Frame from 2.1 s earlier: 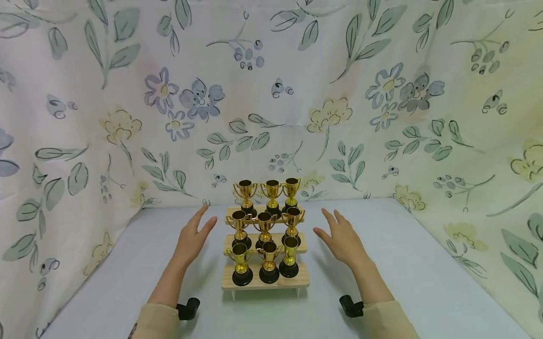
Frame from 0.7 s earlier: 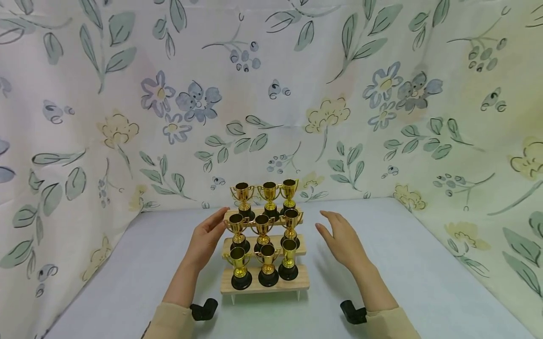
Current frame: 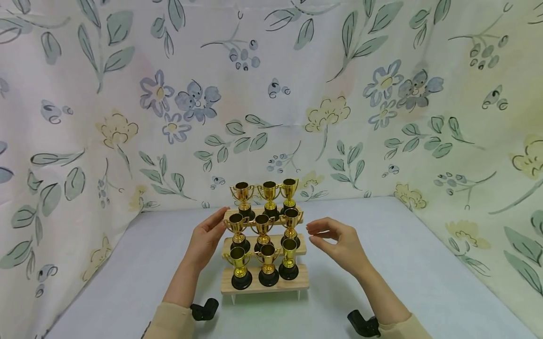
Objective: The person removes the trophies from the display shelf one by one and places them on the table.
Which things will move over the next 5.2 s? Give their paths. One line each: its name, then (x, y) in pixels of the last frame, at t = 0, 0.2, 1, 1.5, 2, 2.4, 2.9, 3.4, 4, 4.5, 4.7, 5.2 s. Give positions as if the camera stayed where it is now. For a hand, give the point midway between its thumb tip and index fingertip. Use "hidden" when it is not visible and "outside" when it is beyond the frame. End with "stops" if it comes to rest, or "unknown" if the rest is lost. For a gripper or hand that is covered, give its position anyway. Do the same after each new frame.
small gold trophy: (288, 259) (288, 259) (288, 259) (288, 261) (289, 261) (290, 262) (295, 261) (303, 259) (315, 249) (322, 237) (322, 235) (322, 229)
right hand: (308, 233) (300, 242) (290, 246) (290, 251) (288, 251) (291, 253) (295, 253) (304, 250) (317, 241) (324, 229) (324, 226) (323, 221)

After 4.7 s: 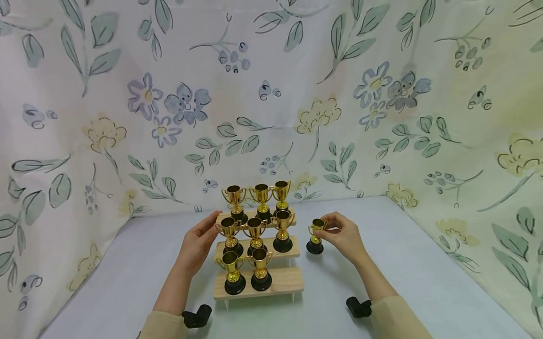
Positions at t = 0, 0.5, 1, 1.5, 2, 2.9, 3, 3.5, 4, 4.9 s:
right hand: (317, 228) (317, 222) (315, 223) (314, 225) (314, 226) (314, 226) (314, 226) (317, 220) (324, 209) (281, 241)

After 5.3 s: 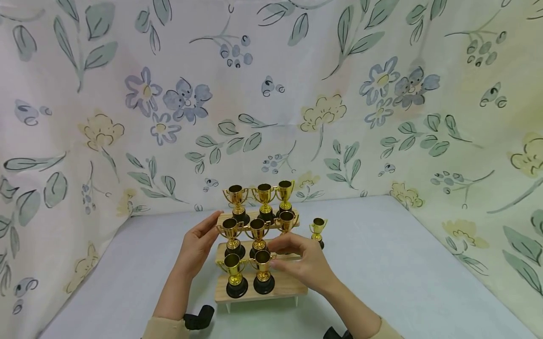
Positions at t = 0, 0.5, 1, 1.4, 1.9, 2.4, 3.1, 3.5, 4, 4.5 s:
small copper-gold trophy: (263, 272) (264, 272) (264, 272) (264, 272) (266, 272) (276, 268) (287, 264) (291, 262) (297, 262) (307, 257)
right hand: (268, 256) (260, 260) (260, 260) (259, 262) (262, 260) (272, 257) (285, 252) (292, 249) (299, 248) (309, 243)

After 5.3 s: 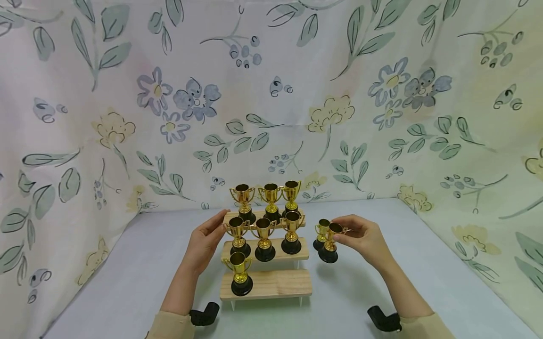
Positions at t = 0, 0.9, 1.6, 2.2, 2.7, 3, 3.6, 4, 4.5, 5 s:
small copper-gold trophy: (330, 243) (344, 236) stops
right hand: (334, 231) (348, 224) (345, 222) (345, 223) (345, 223) (345, 224) (345, 224) (345, 223) (346, 219) (348, 209)

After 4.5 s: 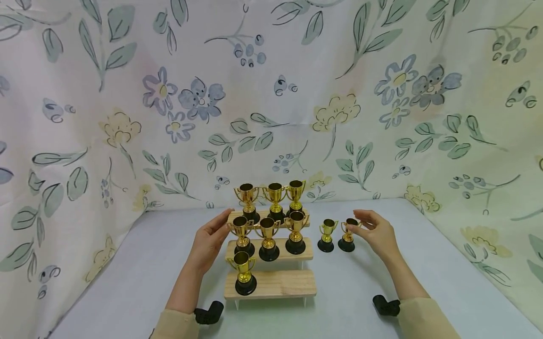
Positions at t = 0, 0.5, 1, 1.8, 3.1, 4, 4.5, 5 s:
small gold trophy: (243, 273) (243, 273) (243, 273) (243, 273) (244, 273) (244, 274) (248, 274) (260, 273)
right hand: (351, 220) (353, 210) (340, 213) (294, 239) (240, 262) (239, 262) (244, 262) (256, 262)

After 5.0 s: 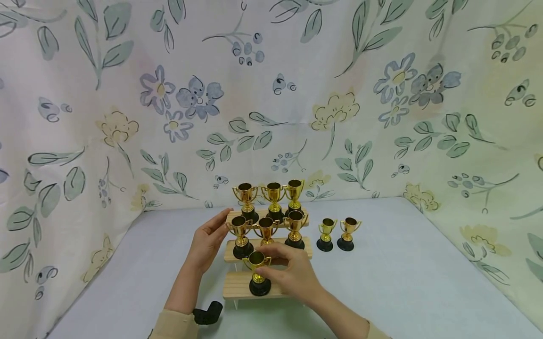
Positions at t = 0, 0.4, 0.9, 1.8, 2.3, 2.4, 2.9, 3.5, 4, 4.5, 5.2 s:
small gold trophy: (259, 273) (270, 272) (288, 269) (310, 264) (325, 256) (328, 254) (346, 241) (361, 236) (369, 235) stops
right hand: (255, 262) (267, 260) (286, 257) (313, 250) (329, 245) (333, 242) (352, 229) (367, 223) (376, 223) stops

